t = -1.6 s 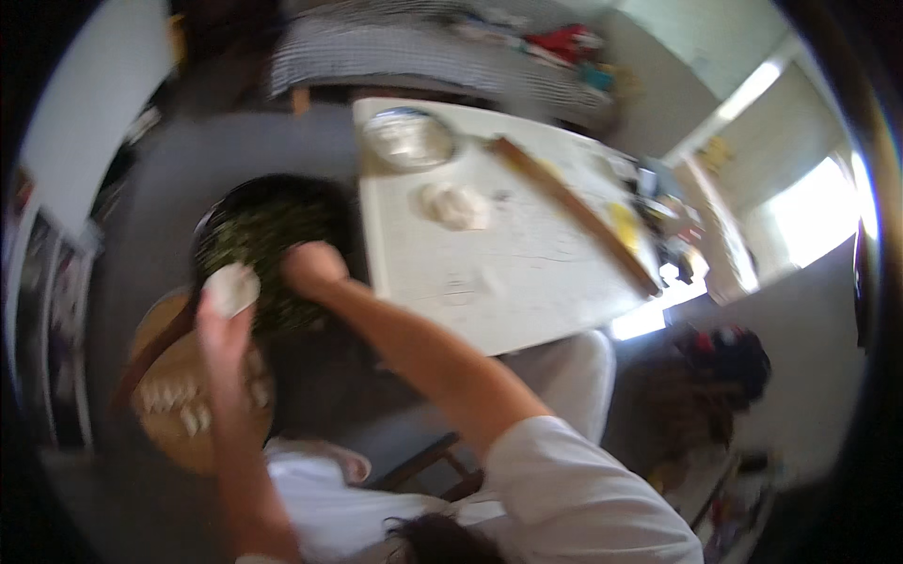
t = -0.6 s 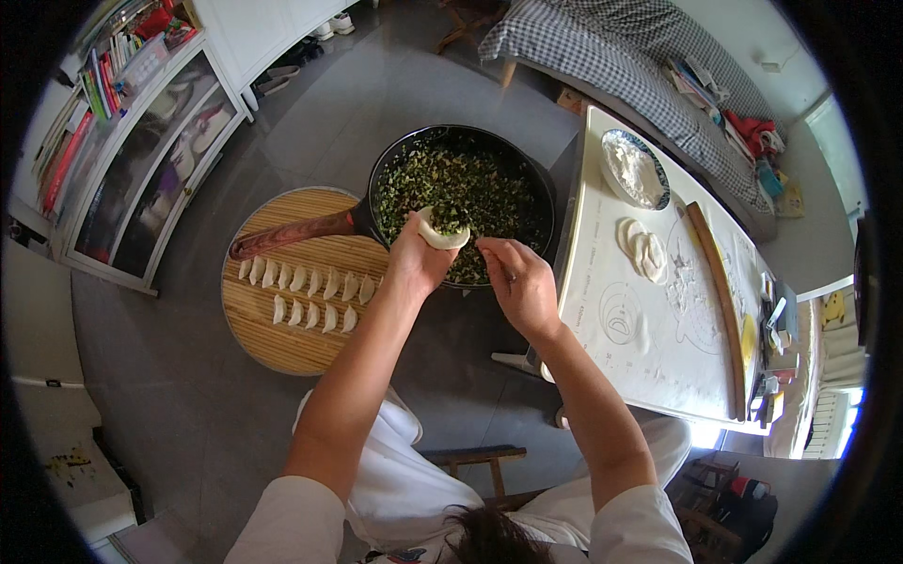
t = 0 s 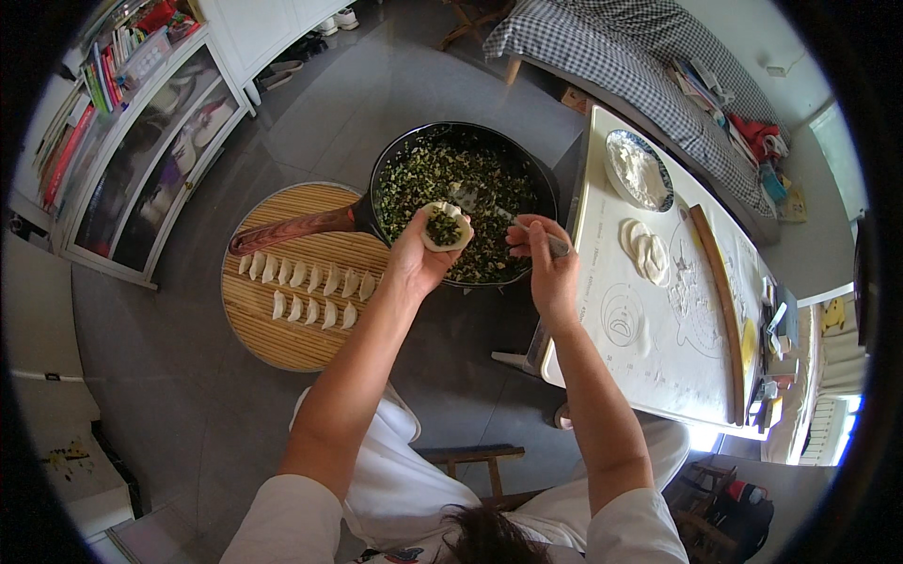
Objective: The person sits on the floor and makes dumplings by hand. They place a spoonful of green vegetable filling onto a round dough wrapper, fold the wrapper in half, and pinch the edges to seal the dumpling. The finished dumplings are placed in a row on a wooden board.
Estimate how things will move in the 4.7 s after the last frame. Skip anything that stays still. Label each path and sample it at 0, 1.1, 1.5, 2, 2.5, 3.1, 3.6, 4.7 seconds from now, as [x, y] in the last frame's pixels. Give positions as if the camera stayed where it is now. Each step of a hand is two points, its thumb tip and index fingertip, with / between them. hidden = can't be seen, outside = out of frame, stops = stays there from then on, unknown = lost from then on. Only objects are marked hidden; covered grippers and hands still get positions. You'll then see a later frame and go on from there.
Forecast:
round dough wrapper (dumpling): [446, 228] [448, 234] [449, 237] [450, 235] [450, 234] [445, 233] [457, 246] [463, 221]
metal spoon: [505, 216] [506, 220] [494, 230] [502, 239] [493, 232] hidden hidden hidden
left hand: [421, 210]/[445, 205] [422, 214]/[452, 213] [419, 213]/[450, 210] [421, 211]/[451, 209] [422, 209]/[452, 209] [421, 209]/[451, 209] [452, 219]/[472, 223] [458, 229]/[467, 211]
right hand: [536, 223]/[521, 220] [522, 243]/[514, 231] [528, 245]/[515, 239] [525, 255]/[515, 245] [530, 257]/[518, 249] [501, 265]/[490, 256] [477, 259]/[480, 245] [463, 249]/[490, 188]

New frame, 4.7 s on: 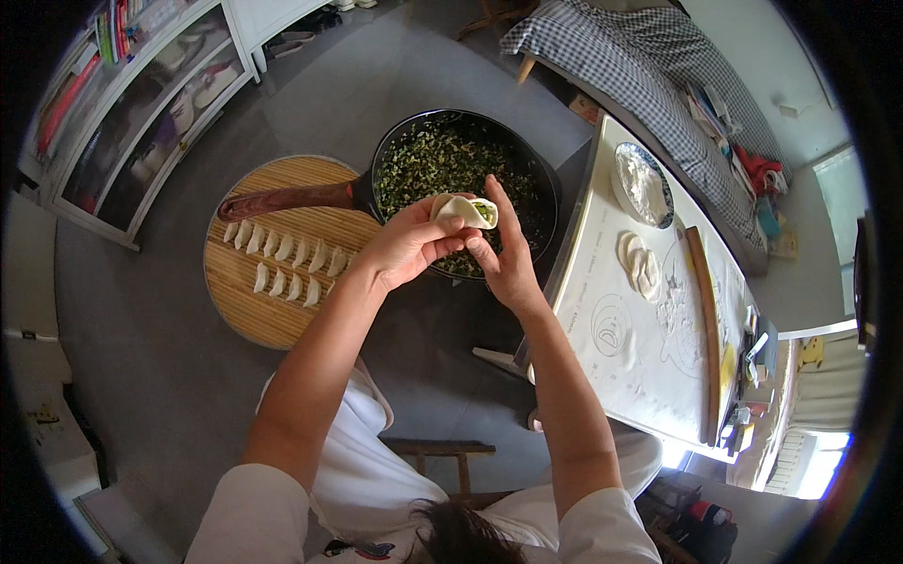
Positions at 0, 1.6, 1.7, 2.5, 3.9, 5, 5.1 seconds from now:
round dough wrapper (dumpling): [464, 211] [451, 227] [451, 227] [452, 223] hidden [503, 262] [505, 266]
left hand: [459, 219]/[469, 202] [470, 240]/[477, 224] [470, 241]/[477, 225] [468, 250]/[478, 231] [473, 256]/[480, 245] [499, 239]/[513, 267] [509, 244]/[516, 266]
right hand: [461, 241]/[495, 181] [460, 234]/[461, 195] [459, 235]/[460, 197] [463, 247]/[464, 207] [458, 236]/[452, 222] [522, 242]/[499, 219] [520, 245]/[502, 221]

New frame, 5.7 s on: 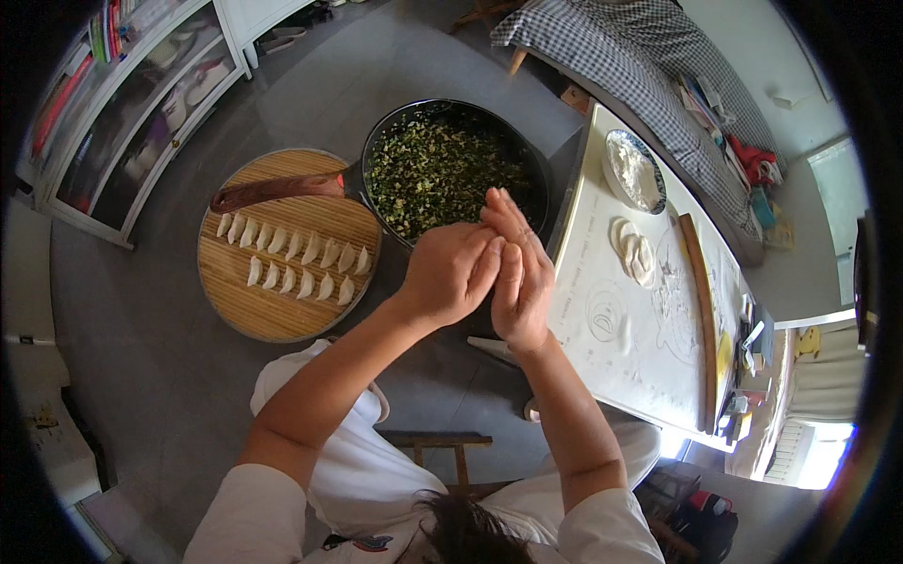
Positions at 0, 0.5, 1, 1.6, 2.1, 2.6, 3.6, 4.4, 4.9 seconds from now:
round dough wrapper (dumpling): hidden hidden [503, 243] [508, 250] [512, 255] [578, 206] [630, 167] [637, 165] [642, 164]
left hand: [508, 247]/[500, 245] [476, 212]/[519, 241] [516, 255]/[523, 228] [497, 234]/[492, 241] [456, 192]/[520, 241] [436, 170]/[490, 198] [376, 155]/[430, 170] [348, 143]/[391, 148] [344, 136]/[379, 148]
right hand: [510, 245]/[494, 210] [489, 256]/[491, 228] [493, 303]/[535, 183] [512, 235]/[497, 212] [500, 247]/[502, 220] [653, 166]/[649, 159] [633, 158]/[634, 158] [620, 164]/[619, 164] [633, 157]/[627, 152]

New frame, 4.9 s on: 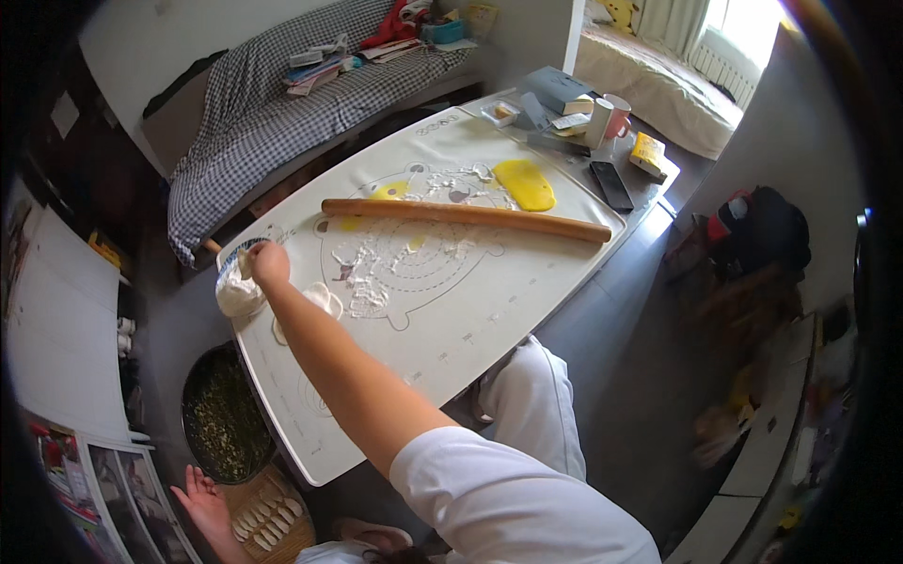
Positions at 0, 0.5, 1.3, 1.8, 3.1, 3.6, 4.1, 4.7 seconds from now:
round dough wrapper (dumpling): [247, 262] [222, 250] [256, 524] [270, 533] [254, 544] stops
round dough wrapper (dumpling): hidden hidden hidden hidden [313, 307] [339, 284] [249, 466] [246, 476]
left hand: [170, 483]/[185, 464] [159, 500]/[174, 472] outside outside [183, 507]/[193, 489] [205, 470]/[221, 456] [216, 474]/[236, 445] [231, 479]/[237, 462]
right hand: [252, 254]/[251, 254] [232, 260]/[240, 252] [251, 522]/[255, 524] [259, 532]/[263, 528] [299, 293]/[302, 287] [334, 253]/[339, 252] [230, 453]/[234, 452] [217, 466]/[215, 461]

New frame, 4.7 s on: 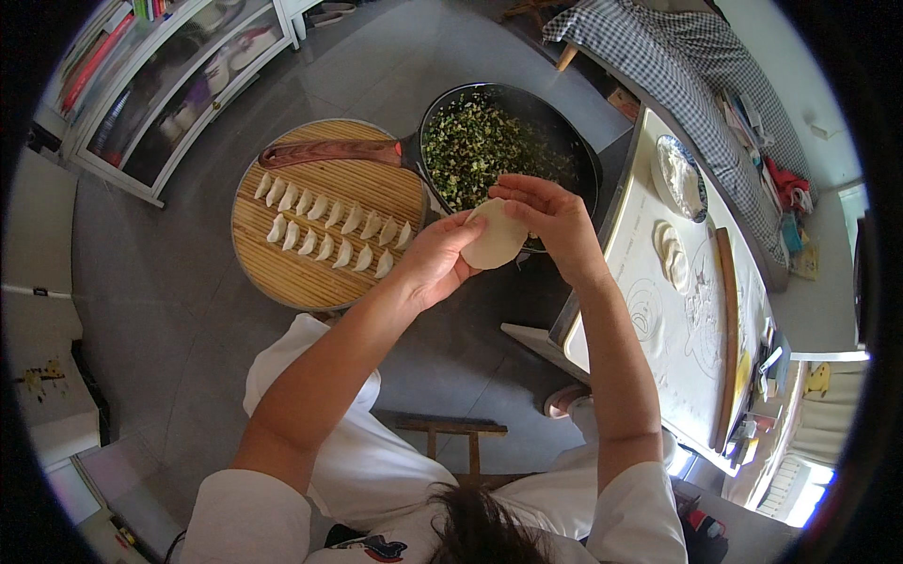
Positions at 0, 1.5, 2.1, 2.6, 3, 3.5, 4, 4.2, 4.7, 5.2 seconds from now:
round dough wrapper (dumpling): [492, 234] [434, 191] [441, 194] [436, 190] [445, 190] [497, 194] [494, 191] [493, 190] [484, 190] [488, 197]
left hand: [479, 213]/[500, 212] [433, 177]/[448, 167] [440, 172]/[452, 166] [429, 166]/[455, 163] [435, 170]/[452, 166] [477, 171]/[496, 170] [477, 168]/[495, 166] [473, 167]/[494, 168] [464, 166]/[484, 167] [469, 174]/[491, 175]
right hand: [511, 195]/[502, 183] [487, 224]/[474, 211] [527, 196]/[535, 193] [547, 174]/[544, 178] [575, 176]/[558, 182] [598, 206]/[576, 204] [567, 239]/[565, 229] [577, 235]/[572, 224] [572, 220]/[570, 209] [518, 221]/[526, 187]

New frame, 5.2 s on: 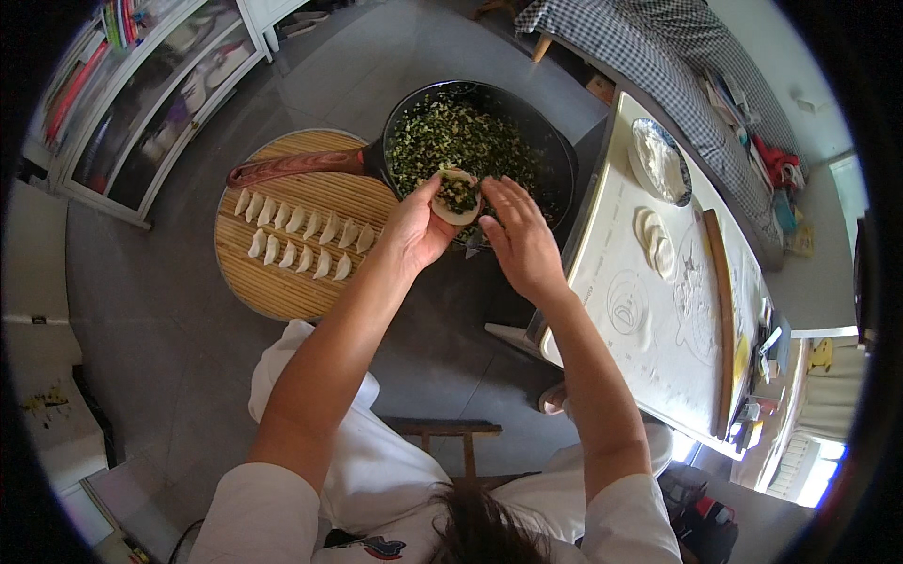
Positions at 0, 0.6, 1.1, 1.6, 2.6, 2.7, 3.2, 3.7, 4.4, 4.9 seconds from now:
round dough wrapper (dumpling): [456, 197] [457, 199] [461, 203] [466, 203] [469, 196] [469, 190] [475, 180] [482, 196] [473, 204] [466, 205]
left hand: [434, 176]/[457, 174] [439, 175]/[463, 175] [455, 178]/[470, 175] [468, 185]/[482, 178] [477, 192]/[488, 178] [477, 199]/[483, 173] [470, 186]/[482, 167] [473, 199]/[488, 181] [479, 217]/[489, 186] [478, 222]/[487, 191]
right hand: [484, 220]/[491, 184] [487, 228]/[484, 208] [480, 223]/[483, 208] [483, 222]/[485, 205] [486, 196]/[490, 185] [483, 194]/[498, 163] [494, 189]/[498, 155] [479, 207]/[492, 155] [484, 208]/[482, 175] [483, 217]/[483, 194]

